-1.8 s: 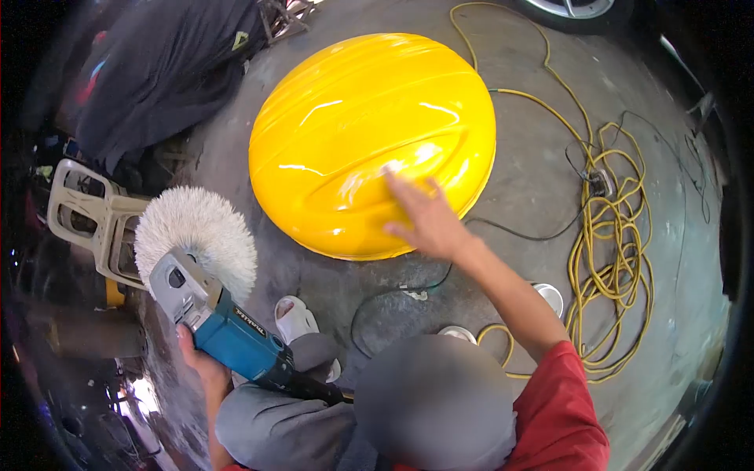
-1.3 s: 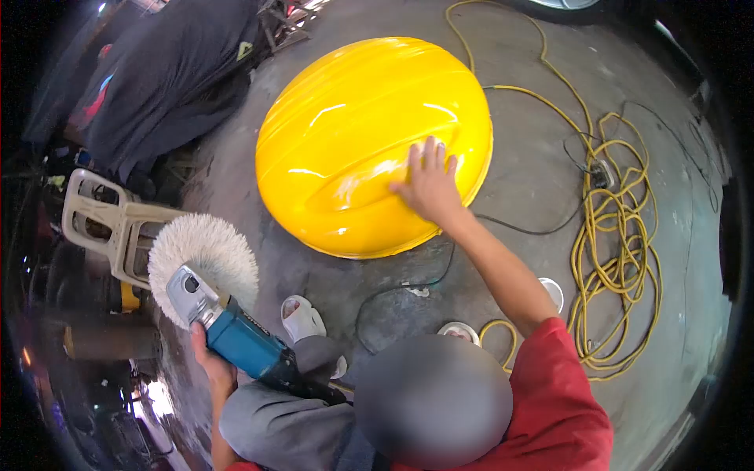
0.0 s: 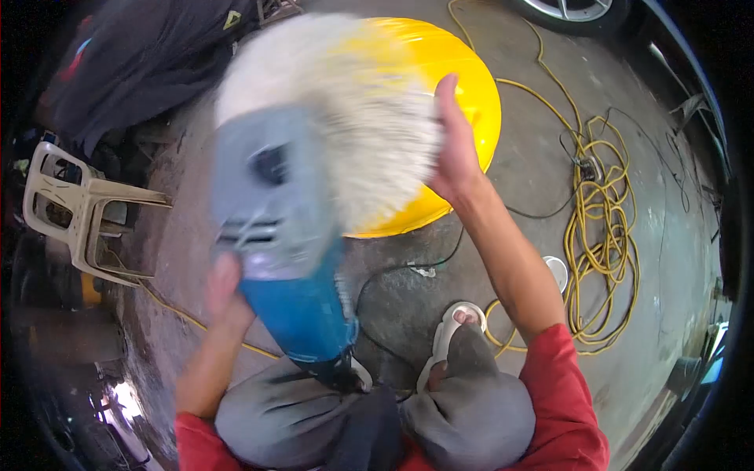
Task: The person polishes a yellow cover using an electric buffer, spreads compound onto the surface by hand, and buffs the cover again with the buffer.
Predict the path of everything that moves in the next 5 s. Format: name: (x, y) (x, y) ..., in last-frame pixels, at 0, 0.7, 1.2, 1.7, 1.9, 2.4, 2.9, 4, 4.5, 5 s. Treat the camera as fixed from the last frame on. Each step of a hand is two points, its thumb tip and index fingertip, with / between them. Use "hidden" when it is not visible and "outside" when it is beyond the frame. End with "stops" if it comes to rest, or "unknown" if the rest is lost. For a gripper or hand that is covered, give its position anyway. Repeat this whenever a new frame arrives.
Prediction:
teal electric buffer with white wool pad: (289, 253) (385, 245) (432, 224) (442, 220) (480, 202) (385, 225) (498, 182) (511, 211) (375, 234) (487, 179)
left hand: (223, 260)/(242, 211) (348, 236)/(356, 214) (413, 212)/(405, 201) (426, 205)/(417, 197) (477, 184)/(452, 176) (355, 221)/(366, 214) (488, 154)/(463, 173) (515, 191)/(481, 196) (344, 230)/(351, 222) (469, 158)/(455, 154)
right hand: (435, 96)/(378, 105) (461, 334)/(465, 256) (480, 327)/(491, 254) (488, 322)/(495, 250) (507, 317)/(521, 249) (474, 322)/(467, 244) (551, 306)/(560, 234) (541, 315)/(547, 256) (457, 311)/(448, 250) (522, 295)/(526, 232)

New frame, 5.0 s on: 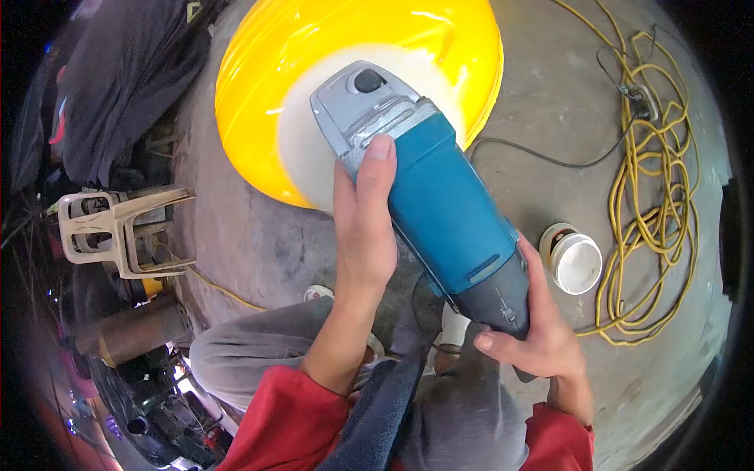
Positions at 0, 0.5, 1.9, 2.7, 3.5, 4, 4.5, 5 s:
teal electric buffer with white wool pad: (418, 159) (289, 238) (295, 337) (375, 219) (480, 191) (456, 185) (389, 219) (397, 192)
left hand: (358, 143)/(370, 123) (248, 247)/(281, 216) (185, 307)/(240, 271) (274, 189)/(324, 180) (365, 118)/(402, 153) (350, 99)/(375, 137) (296, 163)/(346, 173) (311, 149)/(346, 156)
right hand: (475, 342)/(511, 232) (401, 356)/(410, 244) (424, 435)/(443, 326) (496, 322)/(501, 215) (561, 317)/(568, 211) (552, 330)/(545, 226) (524, 335)/(517, 233) (534, 313)/(534, 193)

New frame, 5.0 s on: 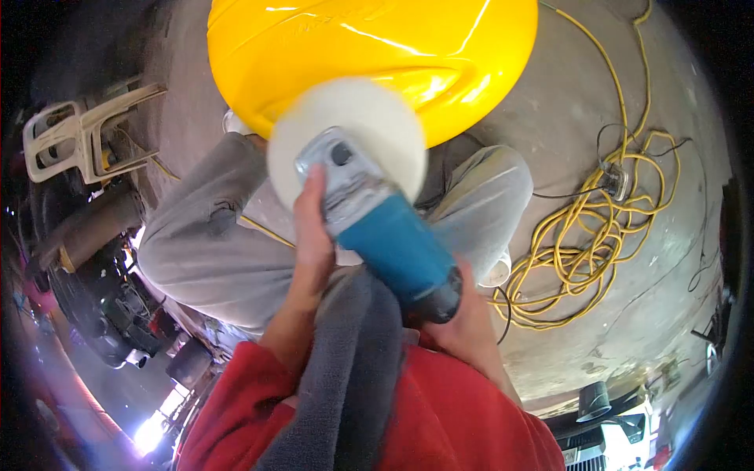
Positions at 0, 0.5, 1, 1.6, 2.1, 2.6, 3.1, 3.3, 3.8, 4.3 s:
teal electric buffer with white wool pad: (371, 221) (388, 210) (290, 209) (432, 240) (356, 224) (337, 220) (445, 203) (370, 222) (436, 216) (432, 215)
left hand: (317, 172)/(340, 163) (321, 166)/(336, 154) (244, 184)/(269, 165) (365, 199)/(384, 190) (293, 183)/(325, 179) (282, 179)/(307, 167) (384, 143)/(389, 146) (319, 173)/(336, 169) (411, 150)/(399, 158) (418, 149)/(401, 156)
right hand: (425, 312)/(456, 248) (433, 307)/(462, 242) (366, 289)/(382, 224) (460, 317)/(491, 260) (417, 310)/(435, 248) (404, 307)/(427, 246) (450, 310)/(491, 253) (423, 315)/(452, 254) (434, 313)/(459, 254) (426, 309)/(452, 249)

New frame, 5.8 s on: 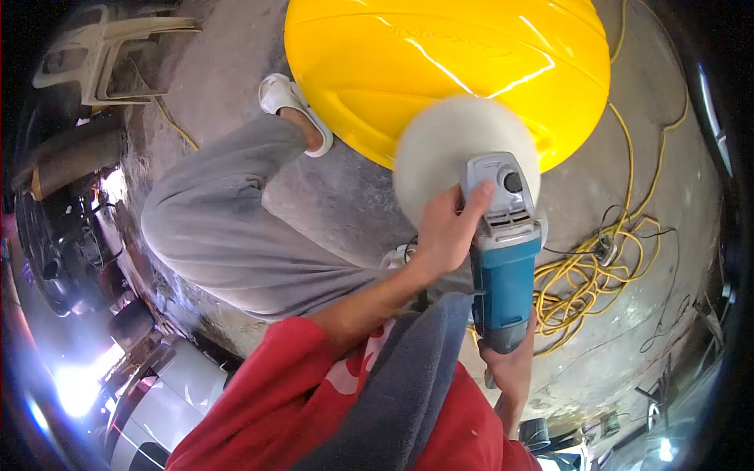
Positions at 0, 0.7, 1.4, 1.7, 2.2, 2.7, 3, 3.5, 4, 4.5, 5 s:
teal electric buffer with white wool pad: (507, 247) (331, 202) (464, 258) (470, 241) (387, 233) (462, 238) (367, 210) (446, 229) (446, 247) (484, 353) (306, 324)
left hand: (480, 183)/(473, 198) (285, 155)/(312, 151) (421, 191)/(434, 204) (442, 186)/(442, 183) (335, 192)/(359, 180) (435, 188)/(426, 172) (317, 165)/(344, 156) (424, 163)/(421, 155) (416, 196)/(426, 193) (499, 351)/(517, 355) (194, 283)/(215, 229)
right hand: (480, 343)/(515, 298) (372, 310)/(414, 249) (462, 340)/(505, 293) (462, 330)/(503, 285) (432, 320)/(461, 265) (468, 325)/(510, 278) (413, 300)/(443, 248) (451, 318)/(495, 276) (459, 333)/(498, 289) (481, 338)/(503, 330) (467, 305)/(475, 297)

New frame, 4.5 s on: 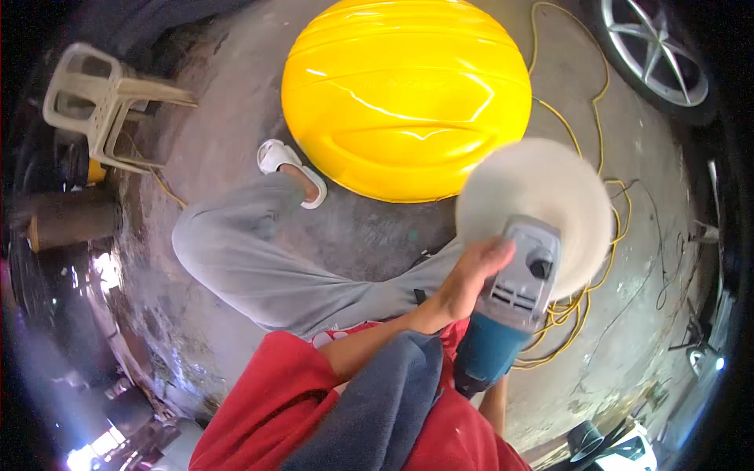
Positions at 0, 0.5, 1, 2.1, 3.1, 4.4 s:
teal electric buffer with white wool pad: (504, 318) (344, 260) (235, 170) (239, 124) (213, 212) (240, 215)
left hand: (504, 234)/(524, 251) (254, 211)/(271, 182) (180, 134)/(204, 116) (210, 128)/(222, 105) (184, 212)/(144, 206) (220, 227)/(162, 204)
right hand: (498, 330)/(515, 318) (475, 308)/(479, 299) (542, 213)/(567, 208) (462, 131)/(492, 113) (386, 197)/(385, 162) (467, 149)/(489, 129)

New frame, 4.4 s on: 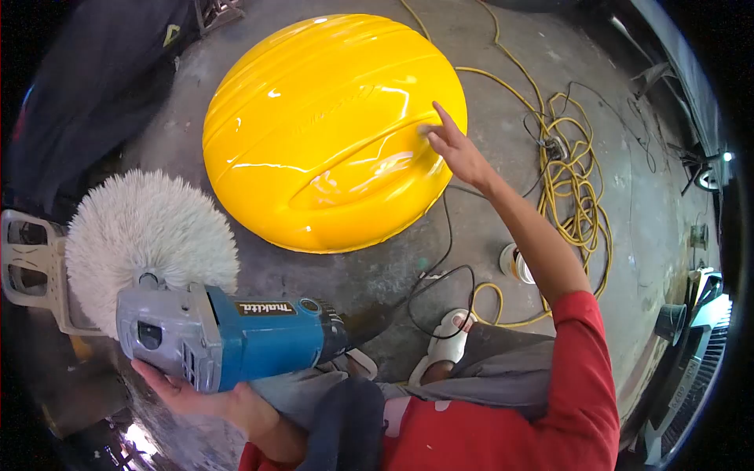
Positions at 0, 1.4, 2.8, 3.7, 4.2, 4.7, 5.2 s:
teal electric buffer with white wool pad: (230, 332) (216, 356) (222, 347) (236, 390) (305, 239) (362, 232) (371, 225)
left hand: (212, 357)/(130, 355) (177, 373)/(121, 383) (140, 392)/(133, 344) (135, 361)/(160, 312) (222, 155)/(233, 137) (364, 154)/(358, 156) (380, 142)/(368, 153)
right hand: (433, 134)/(439, 105) (301, 251)/(309, 198) (346, 182)/(374, 156) (226, 252)/(204, 254) (325, 325)/(359, 246) (343, 303)/(370, 259) (343, 291)/(372, 254)

